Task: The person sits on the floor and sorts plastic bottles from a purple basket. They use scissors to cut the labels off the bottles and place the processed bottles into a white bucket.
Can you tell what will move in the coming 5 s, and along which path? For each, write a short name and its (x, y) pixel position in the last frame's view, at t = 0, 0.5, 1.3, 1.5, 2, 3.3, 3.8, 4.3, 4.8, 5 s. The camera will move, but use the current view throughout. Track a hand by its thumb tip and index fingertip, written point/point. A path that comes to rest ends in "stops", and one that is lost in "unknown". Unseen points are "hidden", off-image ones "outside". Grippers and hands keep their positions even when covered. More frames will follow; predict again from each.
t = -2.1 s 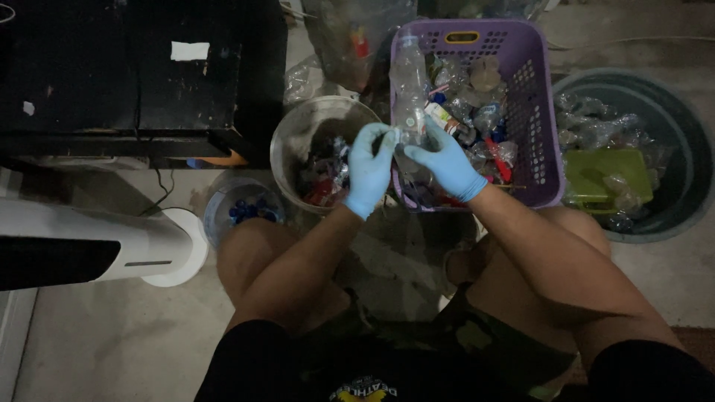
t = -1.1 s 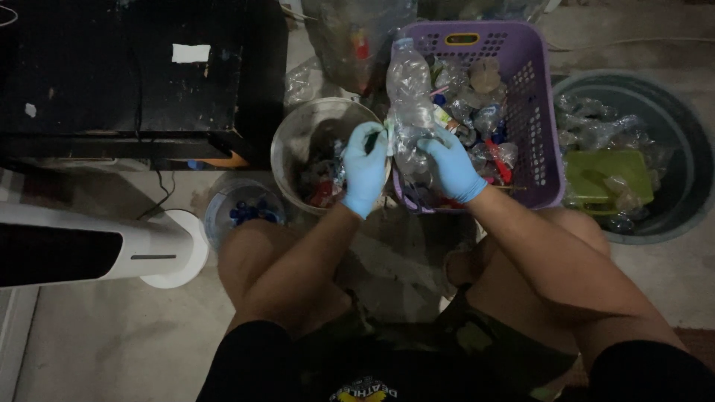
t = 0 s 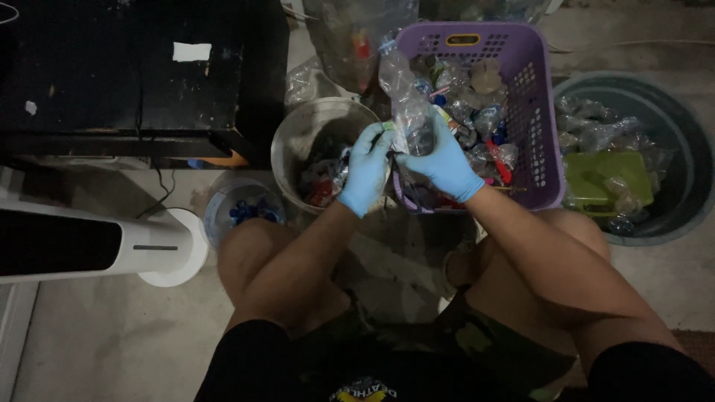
clear plastic bottle with pale blue neck: (407, 103) (409, 102) (409, 107) (407, 109) (404, 108) (413, 108) (424, 88) (381, 131) (391, 151) (394, 154)
green and white bottle label: (393, 134) (393, 132) (401, 136) (401, 127) (394, 140) (387, 133) (329, 148) hidden hidden hidden
left hand: (388, 128)/(385, 125) (408, 141)/(393, 136) (399, 133)/(396, 128) (411, 144)/(399, 132) (391, 129)/(391, 124) (391, 132)/(384, 128) (327, 144)/(323, 137) (336, 113)/(341, 97) (387, 113)/(400, 94) (397, 108)/(400, 106)
right hand: (397, 162)/(427, 107) (395, 153)/(435, 105) (404, 166)/(416, 118) (402, 166)/(414, 118) (405, 168)/(406, 129) (399, 153)/(409, 128) (411, 141)/(429, 116) (404, 173)/(390, 159) (422, 157)/(370, 173) (403, 170)/(384, 181)

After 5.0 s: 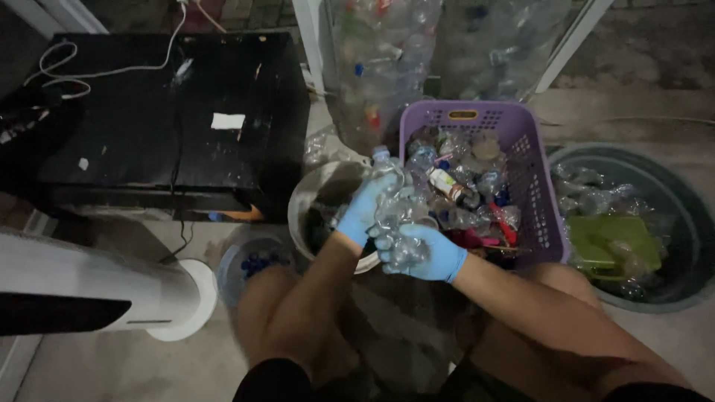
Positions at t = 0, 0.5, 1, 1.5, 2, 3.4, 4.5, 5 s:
clear plastic bottle with pale blue neck: (397, 209) (385, 204) (399, 198) (385, 216) (384, 202) (391, 195) (474, 149) (634, 152)
left hand: (398, 169)/(401, 168) (393, 181)/(381, 180) (411, 182)/(387, 176) (374, 158)/(387, 153) (383, 162)/(381, 164) (374, 148)/(383, 152) (409, 188)/(395, 181) (398, 223)/(388, 208)
right hand: (405, 223)/(388, 232) (382, 242)/(380, 232) (402, 233)/(406, 218) (402, 223)/(403, 248) (375, 222)/(378, 220) (392, 205)/(389, 216) (458, 174)/(467, 168) (635, 174)/(629, 166)

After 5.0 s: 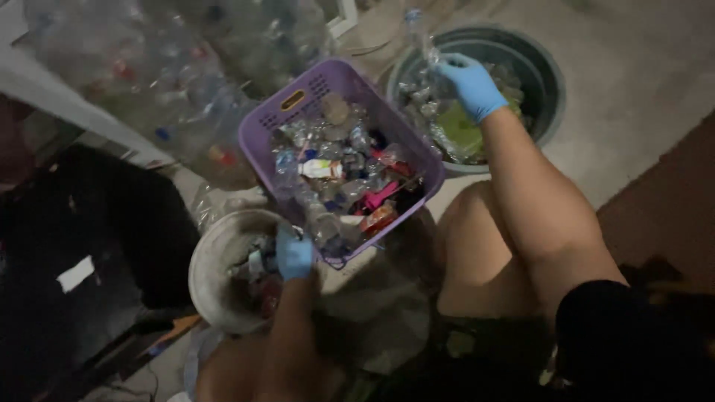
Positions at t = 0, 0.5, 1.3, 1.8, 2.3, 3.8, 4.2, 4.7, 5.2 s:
clear plastic bottle with dark blue neck: (290, 179) (290, 179) (290, 179) (290, 179) (290, 179) (269, 180) (240, 212) (220, 227) (221, 232)
green plastic container: (469, 121) (485, 114) (469, 114) stops
blue bottle label: hidden hidden hidden (282, 159) (282, 159) (251, 174) (222, 207) (199, 225) (210, 226)
left hand: (308, 232)/(291, 225) (313, 223)/(300, 225) (302, 224)/(296, 224) (300, 233)/(292, 227) (295, 228)/(289, 222) (285, 205)/(275, 203) (213, 201)/(212, 192) (196, 214)/(199, 212) (206, 224)/(198, 215)
right hand: (438, 69)/(434, 62) (511, 103)/(514, 105) (540, 111)/(544, 110) (389, 107)/(381, 92) (298, 165)/(306, 153) (286, 179)/(282, 167) (267, 216)/(261, 205) (274, 224)/(274, 219) (326, 241)/(315, 222)

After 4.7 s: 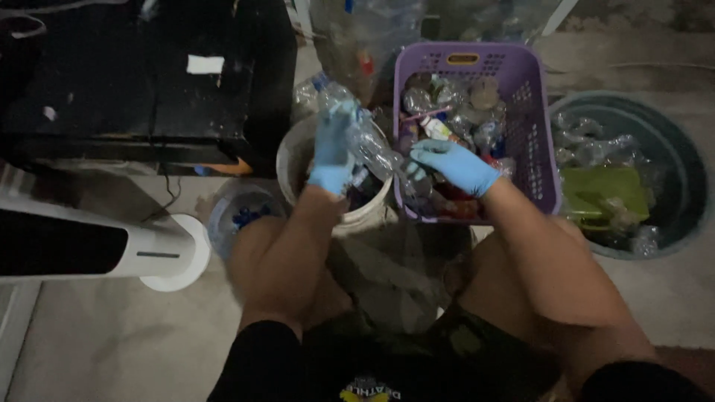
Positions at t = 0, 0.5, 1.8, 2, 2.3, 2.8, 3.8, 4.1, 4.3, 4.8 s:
black-handled scissors: hidden (409, 203) (425, 147) (409, 165) (404, 170) (406, 168) (437, 158) (418, 185) (413, 191) (406, 206)
blue bottle label: (346, 114) (357, 121) (354, 111) (354, 113) (356, 111) (361, 114) (343, 115) (347, 120) stops
left hand: (350, 103)/(347, 103) (355, 118)/(346, 105) (354, 99)/(349, 87) (351, 99)/(345, 85) (358, 95)/(343, 79) (364, 99)/(353, 86) (334, 110)/(334, 101) (339, 110)/(333, 95) (339, 111)/(337, 99) (341, 108)/(339, 97)
right hand: (411, 161)/(408, 156) (411, 205)/(411, 183) (426, 158)/(415, 146) (419, 176)/(403, 173) (410, 181)/(398, 182) (406, 179)/(401, 184) (432, 171)/(432, 156) (414, 189)/(417, 179) (417, 191)/(423, 188) (412, 199)/(418, 201)

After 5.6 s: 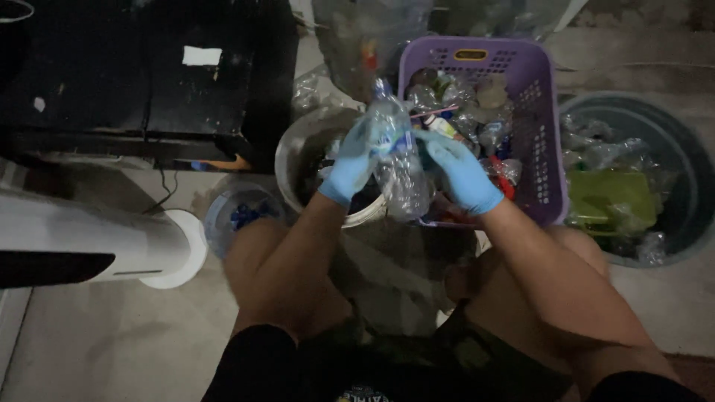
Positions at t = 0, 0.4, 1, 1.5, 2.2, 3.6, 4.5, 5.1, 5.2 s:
clear plastic bottle with dark blue neck: (397, 153) (411, 158) (425, 152) (422, 156) (425, 147) (424, 145) (420, 143) (417, 137) (417, 135)
blue bottle label: (394, 142) (412, 144) (425, 135) (422, 139) (414, 139) (414, 135) (401, 135) (396, 128) (393, 125)
left hand: (385, 114)/(382, 107) (413, 138)/(396, 102) (416, 159)/(411, 142) (417, 154)/(407, 147) (393, 132)/(389, 135) (406, 138)/(401, 135) (393, 135)/(390, 134) (395, 128)/(389, 125) (391, 126)/(386, 121)
right hand: (423, 144)/(410, 132) (413, 150)/(415, 131) (427, 143)/(435, 134) (425, 148)/(434, 145) (409, 152)/(437, 112) (405, 165)/(425, 124) (411, 163)/(421, 129) (423, 147)/(421, 132) (430, 144)/(427, 127)

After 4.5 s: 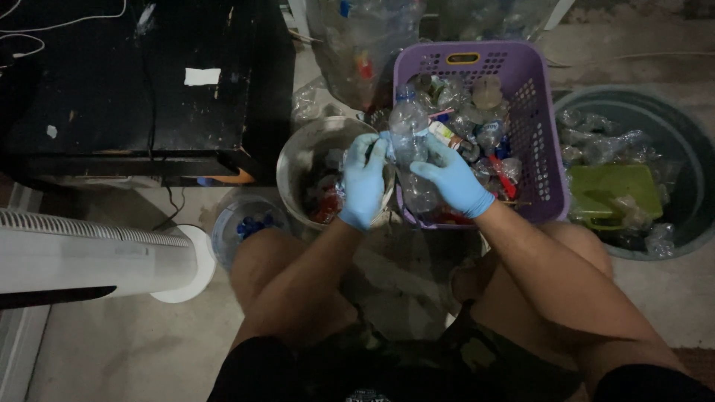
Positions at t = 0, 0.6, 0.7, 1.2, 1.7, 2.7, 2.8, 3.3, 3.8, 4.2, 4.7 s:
left hand: (385, 142)/(382, 142) (386, 136)/(381, 133) (383, 134)/(377, 129) (389, 140)/(386, 138) (385, 142)/(382, 138) (395, 147)/(386, 142) (386, 144)/(383, 141) (388, 145)/(382, 140) (394, 148)/(388, 146) (391, 143)/(389, 140) (400, 153)/(391, 147)
right hand: (404, 169)/(413, 135) (415, 153)/(412, 138) (422, 150)/(419, 133) (397, 173)/(429, 114) (392, 168)/(444, 109) (397, 173)/(435, 110) (397, 174)/(431, 111) (398, 174)/(425, 109) (396, 176)/(425, 112) (399, 180)/(420, 120) (398, 179)/(409, 134)

